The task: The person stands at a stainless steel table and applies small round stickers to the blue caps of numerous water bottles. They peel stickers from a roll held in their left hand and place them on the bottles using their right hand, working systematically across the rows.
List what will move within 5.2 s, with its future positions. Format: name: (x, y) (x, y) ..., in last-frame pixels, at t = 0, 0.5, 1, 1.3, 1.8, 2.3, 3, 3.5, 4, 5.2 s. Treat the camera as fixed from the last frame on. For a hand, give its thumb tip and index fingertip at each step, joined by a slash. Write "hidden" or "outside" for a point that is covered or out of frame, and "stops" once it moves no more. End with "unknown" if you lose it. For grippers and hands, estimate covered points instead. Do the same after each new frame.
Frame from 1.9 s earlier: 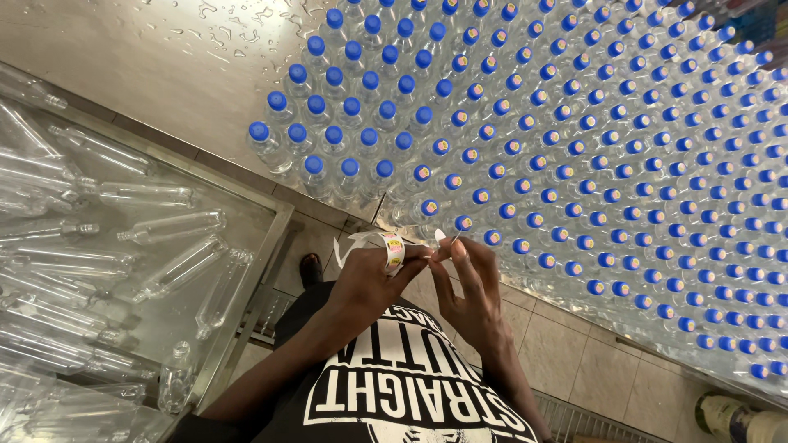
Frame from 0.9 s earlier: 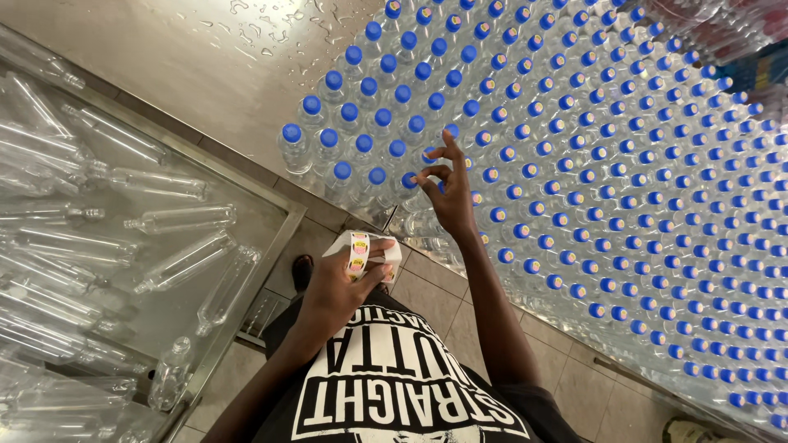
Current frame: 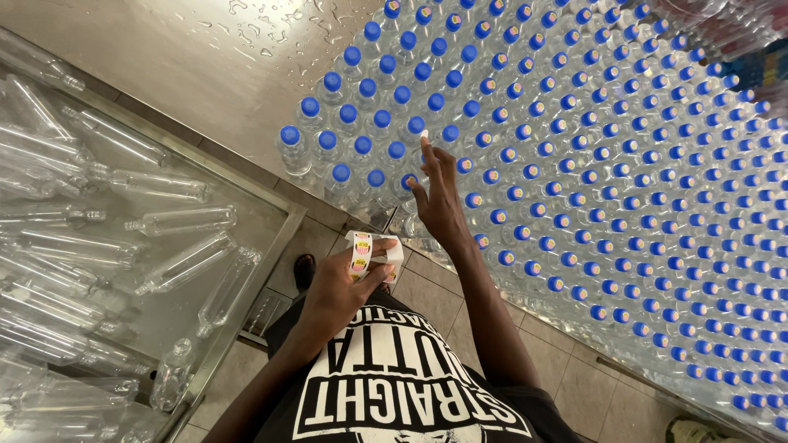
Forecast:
small round sticker: (425, 134) (434, 124) (434, 155) stops
left hand: (392, 272)/(392, 245) (387, 264)/(385, 235) (389, 267)/(390, 241) (386, 269)/(386, 242) (387, 269)/(387, 243) (387, 269)/(386, 245) (387, 269)/(387, 244) (387, 266)/(386, 239) (385, 265)/(385, 239) (400, 255)/(407, 233)
right hand: (411, 180)/(425, 141) (422, 169)/(435, 131) (446, 160)/(463, 126) (446, 160)/(461, 126) (446, 159)/(461, 125) (436, 154)/(449, 124) (468, 136)/(459, 131) (466, 139)/(457, 133) (458, 131)/(458, 131) (410, 253)/(404, 251)

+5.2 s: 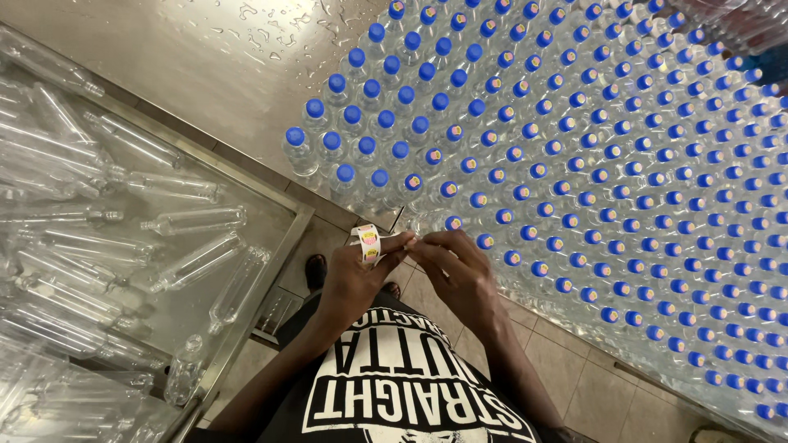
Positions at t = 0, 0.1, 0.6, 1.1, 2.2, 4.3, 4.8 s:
white strip of round stickers: (369, 242) (374, 244) (379, 245) (390, 244) (432, 272) hidden hidden
left hand: (404, 253)/(412, 231) (407, 255)/(415, 233) (411, 256)/(419, 236) (419, 253)/(427, 232) (471, 282)/(461, 254) unknown
right hand: (414, 252)/(407, 249) (416, 251)/(410, 252) (424, 253)/(420, 258) (433, 250)/(429, 247) (505, 228)/(509, 223) (519, 271)/(492, 277) (697, 81)/(687, 78)

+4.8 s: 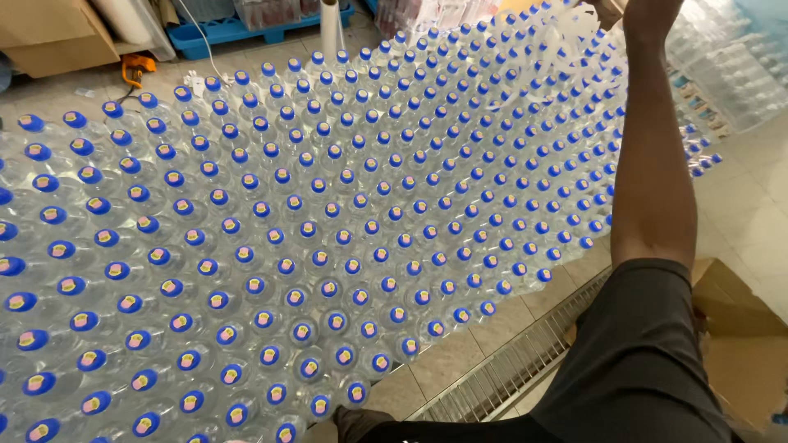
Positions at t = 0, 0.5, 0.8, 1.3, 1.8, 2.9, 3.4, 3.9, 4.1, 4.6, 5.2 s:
white strip of round stickers: hidden (309, 317) (357, 294) (363, 303) (337, 294) (418, 268) (373, 256) (359, 257) (362, 263) (367, 278) (362, 275)

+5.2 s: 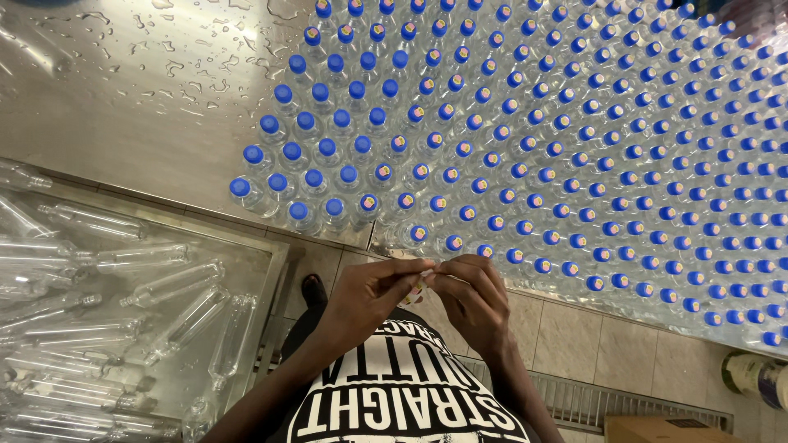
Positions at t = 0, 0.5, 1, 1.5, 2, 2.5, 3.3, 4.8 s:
white strip of round stickers: (421, 282) (418, 285) (418, 285) (423, 264) (422, 253) (418, 255) (418, 257) (416, 261)
left hand: (416, 278)/(429, 260) (419, 274)/(431, 251) (416, 280)/(432, 260) (422, 280)/(428, 241) (416, 274)/(422, 228) (410, 266)/(421, 235) (409, 266)/(416, 248) (413, 271)/(421, 244)
right hand: (431, 273)/(428, 280) (428, 265)/(427, 272) (429, 266)/(431, 282) (437, 271)/(437, 269) (430, 265)/(440, 259) (421, 262)/(436, 244) (419, 259)/(421, 251) (426, 271)/(473, 241)

